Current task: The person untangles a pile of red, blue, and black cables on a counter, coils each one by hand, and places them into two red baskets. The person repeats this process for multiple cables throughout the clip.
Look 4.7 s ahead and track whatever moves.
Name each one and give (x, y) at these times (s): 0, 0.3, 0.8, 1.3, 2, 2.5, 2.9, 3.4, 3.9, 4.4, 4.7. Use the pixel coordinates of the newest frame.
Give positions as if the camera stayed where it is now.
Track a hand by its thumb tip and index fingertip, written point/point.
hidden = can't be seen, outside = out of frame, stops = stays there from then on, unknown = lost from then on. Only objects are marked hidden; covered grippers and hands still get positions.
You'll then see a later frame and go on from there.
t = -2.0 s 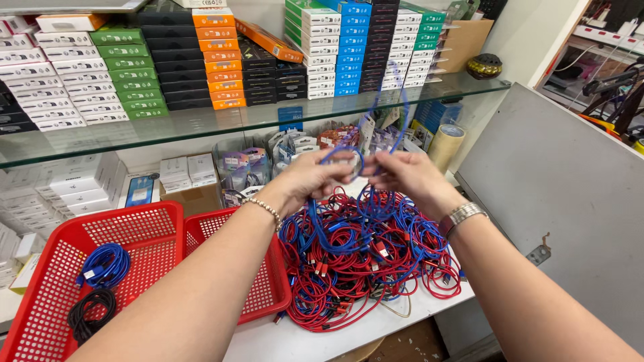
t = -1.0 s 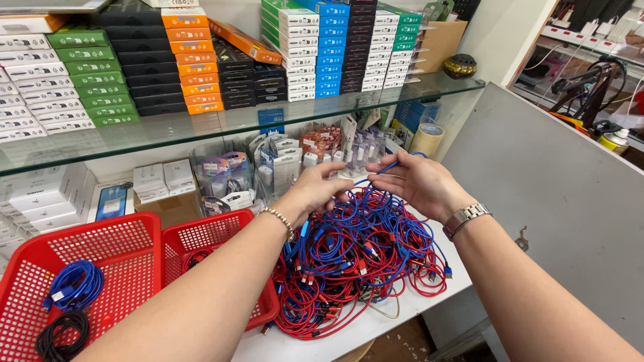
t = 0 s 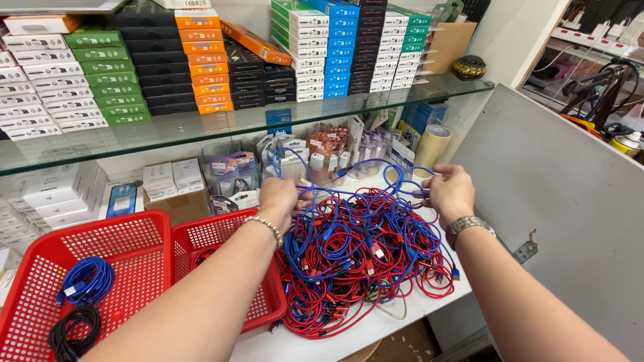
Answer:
blue braided charging cable: (357, 189) (346, 205) (317, 196) (332, 188) (330, 205) (308, 178) (308, 205) (289, 203) (293, 171) (266, 206) (260, 183)
left hand: (292, 179)/(301, 185) (246, 177)/(262, 183) (276, 164)/(290, 175) (326, 189)/(326, 204) (322, 187)/(320, 193) (268, 167)/(270, 171) (299, 193)/(297, 199) (299, 188)/(308, 199) (273, 134)/(294, 131) (282, 164)/(295, 173) (251, 140)/(266, 142)
right hand: (432, 178)/(430, 173) (456, 212)/(453, 206) (356, 235)/(351, 226) (388, 156)/(381, 157) (404, 221)/(408, 201) (386, 182)/(373, 200) (347, 219)/(346, 200) (325, 184)/(323, 196) (337, 193)/(331, 200) (303, 217)/(307, 235) (303, 229)/(308, 243)

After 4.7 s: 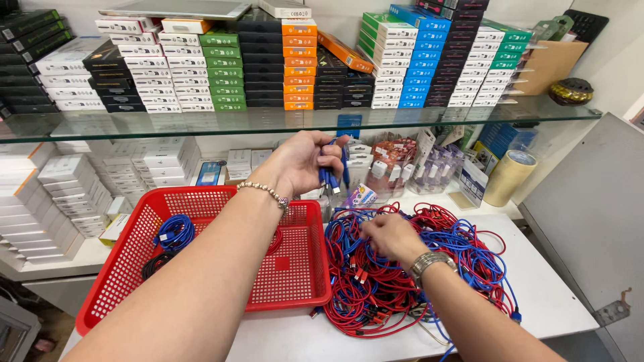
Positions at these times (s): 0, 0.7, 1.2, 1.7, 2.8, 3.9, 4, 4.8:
blue braided charging cable: (332, 176) (348, 189) (315, 204) (361, 186) (375, 193) (401, 200) (398, 202) (352, 174)
left hand: (332, 136)/(345, 139) (350, 177)/(361, 196) (316, 168)/(328, 178) (357, 151)/(363, 164) (368, 187)/(361, 203) (415, 201)/(418, 211) (413, 208)/(415, 218) (345, 155)/(353, 153)
right hand: (364, 226)/(366, 240) (395, 156)/(388, 165) (331, 213)/(313, 235) (386, 162)/(382, 170) (407, 185)/(387, 186) (445, 245)/(445, 257) (464, 221)/(453, 229) (438, 184)/(414, 200)

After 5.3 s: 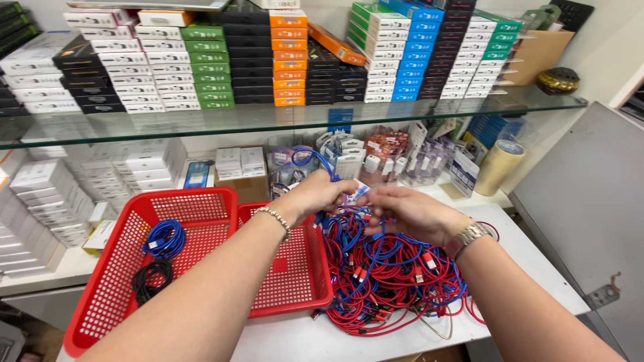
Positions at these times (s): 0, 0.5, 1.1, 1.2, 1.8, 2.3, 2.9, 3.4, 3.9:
blue braided charging cable: (326, 183) (333, 191) (325, 156) (322, 151) (338, 169) (319, 144) (359, 195) (367, 151) (350, 207)
left hand: (358, 184)/(348, 196) (349, 195)/(341, 217) (329, 152)/(320, 164) (325, 156)/(312, 167) (329, 130)/(335, 138) (293, 117)/(305, 114) (369, 176)/(365, 208) (354, 121)/(368, 123) (378, 185)/(365, 217)
right hand: (375, 200)/(361, 206) (365, 196)/(358, 194) (353, 181)/(350, 194) (380, 165)/(376, 179) (366, 208)/(358, 198) (371, 211)/(356, 223) (433, 162)/(421, 172) (368, 216)/(354, 224) (428, 184)/(415, 194)

